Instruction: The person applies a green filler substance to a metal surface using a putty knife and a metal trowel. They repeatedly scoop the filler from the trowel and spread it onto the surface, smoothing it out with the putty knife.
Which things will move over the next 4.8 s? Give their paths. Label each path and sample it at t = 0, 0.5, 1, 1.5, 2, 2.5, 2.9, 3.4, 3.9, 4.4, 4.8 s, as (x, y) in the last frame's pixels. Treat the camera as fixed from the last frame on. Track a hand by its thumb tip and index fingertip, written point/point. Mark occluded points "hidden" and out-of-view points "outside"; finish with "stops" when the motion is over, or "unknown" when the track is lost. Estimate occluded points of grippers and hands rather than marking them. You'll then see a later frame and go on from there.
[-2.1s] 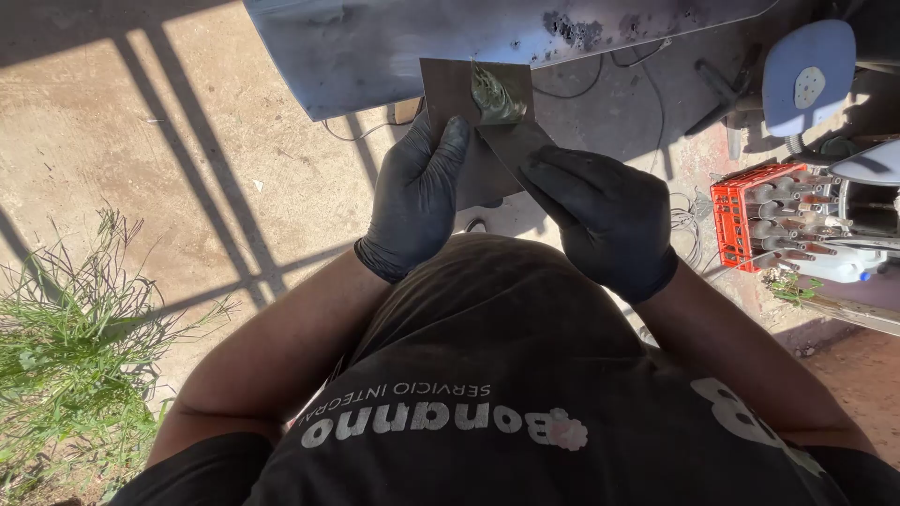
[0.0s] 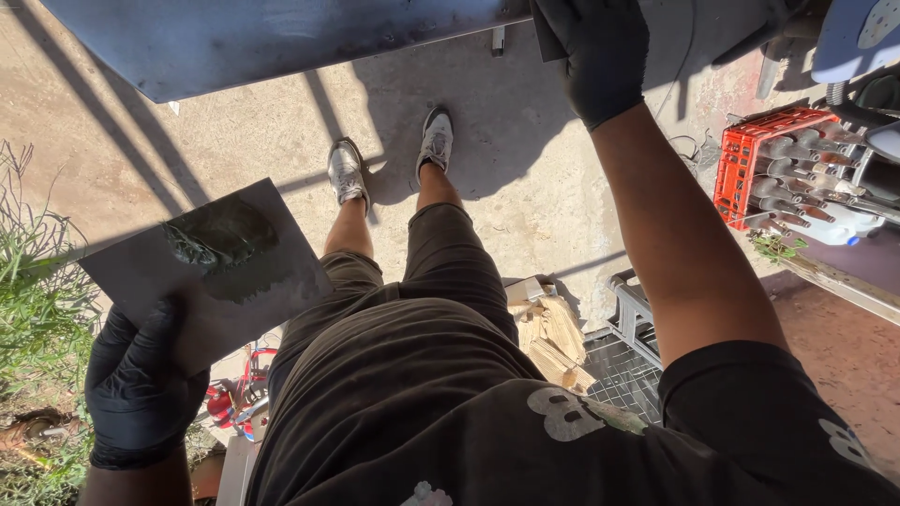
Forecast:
large rectangular metal mixing plate: (208, 274) (211, 271) (211, 277) (213, 279) (216, 275) (222, 286) (218, 289) (223, 285) (214, 285) (227, 283) (218, 289)
small metal putty spreader: hidden (556, 55) (554, 45) (553, 35) (603, 77) (589, 23) (576, 53) (584, 9) (554, 82) (565, 2) (535, 50)
left hand: (195, 329)/(168, 304) (200, 327)/(172, 299) (198, 335)/(173, 305) (200, 337)/(172, 308) (201, 335)/(179, 304) (214, 349)/(187, 315) (200, 356)/(178, 317) (209, 350)/(184, 314) (201, 349)/(174, 310) (209, 344)/(185, 312) (193, 343)/(174, 303)

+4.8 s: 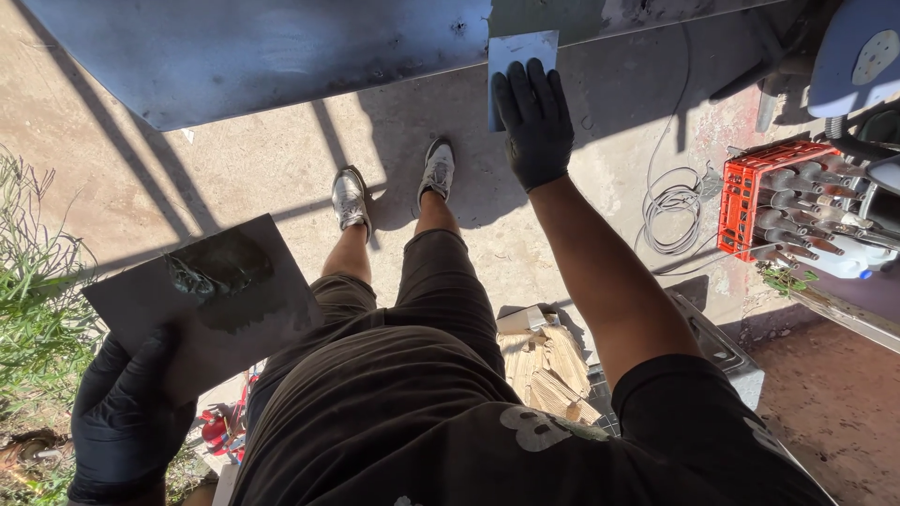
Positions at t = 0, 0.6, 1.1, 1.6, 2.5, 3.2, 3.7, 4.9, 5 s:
large rectangular metal mixing plate: (205, 306) (216, 300) (211, 301) (213, 295) (288, 348) (316, 356) (306, 368) (307, 183) (322, 173)
small metal putty spreader: (523, 80) (570, 52) (532, 74) (543, 115) (550, 18) (657, 22) (560, 9) (627, 126) (640, 140)
left hand: (177, 360)/(161, 319) (196, 359)/(174, 326) (192, 360)/(170, 328) (169, 336)/(161, 289) (266, 404)/(235, 358) (309, 416)/(274, 378) (314, 414)/(293, 420) (272, 218)/(258, 187) (292, 206)/(282, 166)
right hand: (515, 108)/(499, 79) (577, 94)/(547, 45) (526, 105)/(508, 71) (552, 132)/(522, 129) (562, 37)/(538, 44) (670, 38)/(633, 56) (575, 28)/(543, 39) (645, 127)/(670, 103) (659, 150)/(681, 120)

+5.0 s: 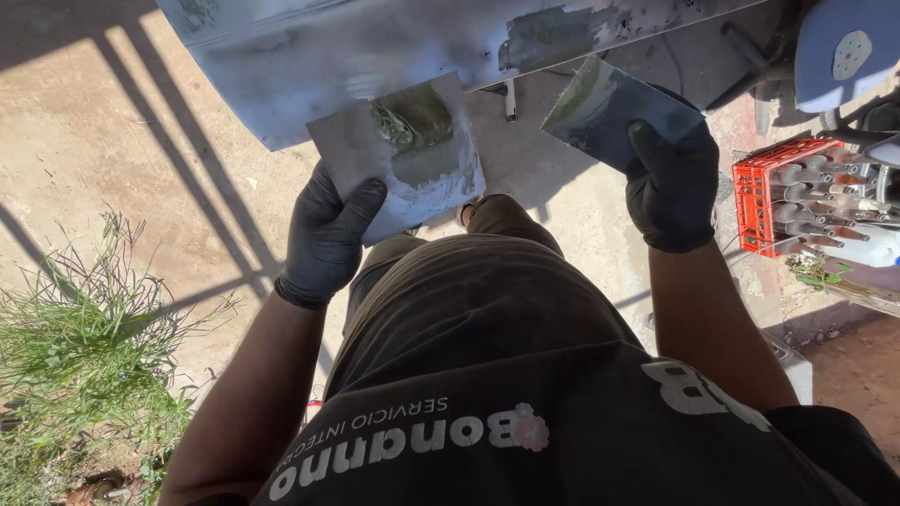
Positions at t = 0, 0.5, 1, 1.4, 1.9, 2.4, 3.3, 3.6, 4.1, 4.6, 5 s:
large rectangular metal mixing plate: (398, 157) (467, 129) (476, 115) (394, 87) (327, 190) (331, 202) (341, 197) (332, 196) (332, 194) (336, 187) (352, 186)
small metal putty spreader: (620, 117) (536, 145) (528, 172) (712, 129) (682, 52) (666, 60) (641, 72) (626, 57) (609, 104) (665, 67) (674, 34)
left hand: (379, 182)/(372, 155) (446, 143)/(452, 90) (454, 125)/(460, 95) (362, 105)/(356, 64) (299, 220)/(306, 201) (310, 235)/(312, 205) (314, 235)/(324, 199) (308, 238)/(315, 198) (307, 232)/(313, 194) (309, 223)/(309, 182) (328, 227)/(328, 183)
right hand: (635, 121)/(647, 97) (570, 164)/(528, 153) (536, 202)/(509, 183) (742, 147)/(744, 108) (682, 60)/(659, 41) unknown

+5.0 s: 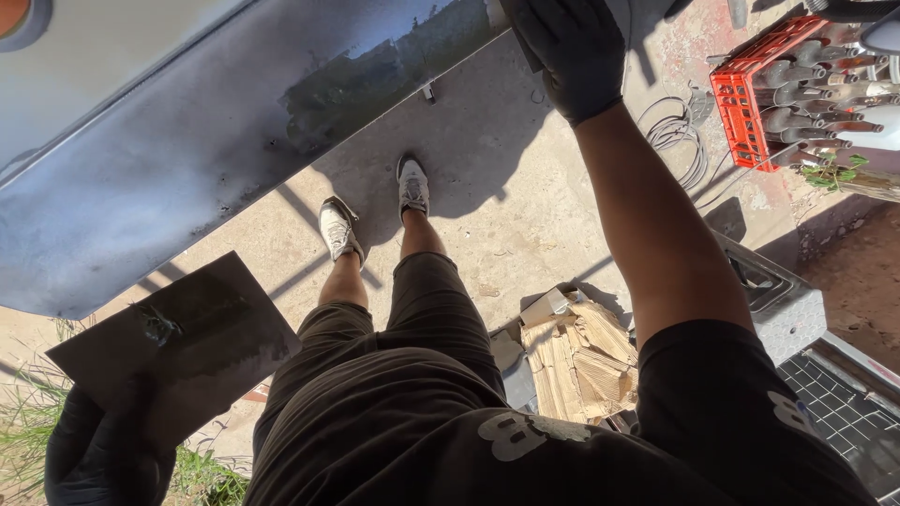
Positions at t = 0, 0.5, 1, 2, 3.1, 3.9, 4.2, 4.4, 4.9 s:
large rectangular metal mixing plate: (177, 349) (181, 341) (200, 334) (269, 263) (254, 342) (283, 341) (253, 354) (244, 355) (290, 323)
small metal putty spreader: (534, 22) (522, 82) (500, 30) (530, 154) (524, 147) (488, 35) (479, 82) (480, 125) (567, 99)
left hand: (158, 412)/(132, 371) (146, 381)/(122, 341) (173, 401)/(156, 358) (226, 308)/(212, 278) (234, 413)/(224, 377) (255, 384)/(237, 342) (227, 399)/(206, 362) (222, 401)/(205, 374) (259, 363)/(243, 328)
right hand: (528, 24)/outside (540, 92)/(514, 74) (503, 39)/(487, 26) (558, 177)/(530, 157) (543, 158)/(515, 155) (508, 68)/(471, 50) (480, 107)/(456, 94) (499, 136)/(470, 130) (589, 124)/(551, 105)

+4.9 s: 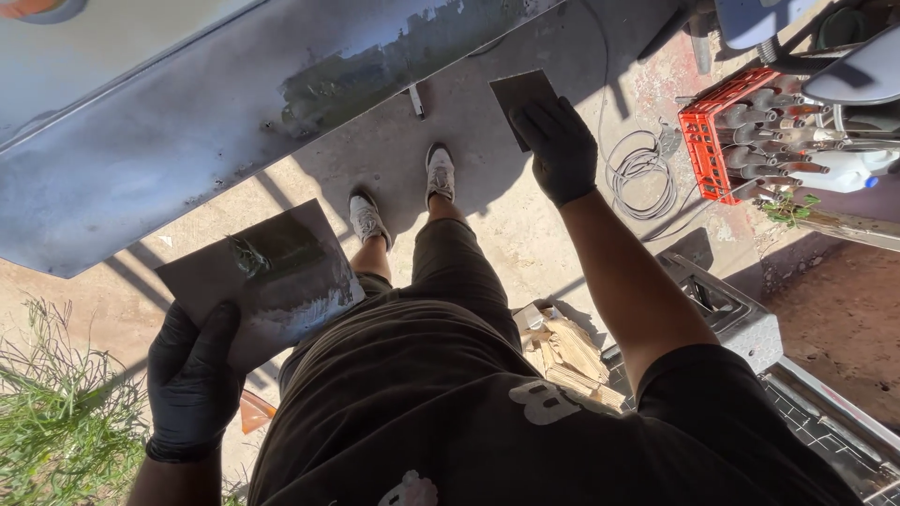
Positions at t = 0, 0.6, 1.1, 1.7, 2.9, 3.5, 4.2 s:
large rectangular metal mixing plate: (263, 285) (265, 285) (281, 270) (269, 285) (419, 157) (418, 153) (430, 126)
small metal putty spreader: (527, 110) (512, 47) (543, 92) (530, 42) (464, 173) (477, 168) (469, 193)
left hand: (231, 317)/(219, 285) (238, 319)/(217, 283) (255, 303)/(242, 272) (246, 322)/(225, 285) (392, 167)/(394, 138) (384, 156)/(390, 130) (400, 140)/(398, 118)
right hand: (546, 133)/(513, 113) (508, 67)/(492, 57) (559, 127)/(531, 97) (517, 67)/(510, 55) (502, 227)/(462, 204) (528, 203)/(488, 186) (510, 218)/(481, 213)

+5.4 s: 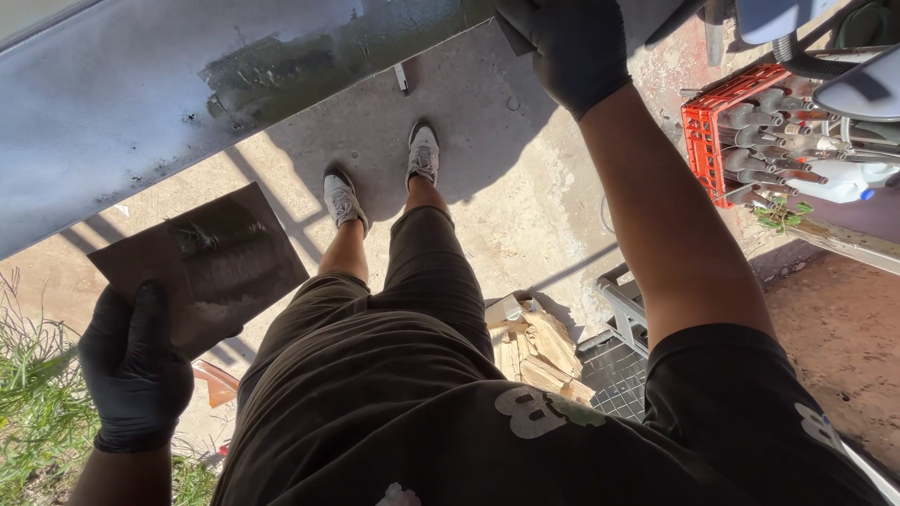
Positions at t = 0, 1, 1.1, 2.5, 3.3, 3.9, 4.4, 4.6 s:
large rectangular metal mixing plate: (201, 270) (200, 272) (200, 273) (187, 277) (194, 287) (197, 282) (183, 289) (189, 284)
small metal putty spreader: hidden (509, 30) (501, 19) (481, 78) (501, 32) (540, 55) (528, 40) (509, 78)
left hand: (146, 297)/(158, 286) (144, 293)/(162, 289) (145, 291)/(164, 291) (132, 298)/(148, 290) (139, 304)/(155, 294) (143, 301)/(157, 293) (130, 310)/(142, 300) (134, 309)/(147, 303)

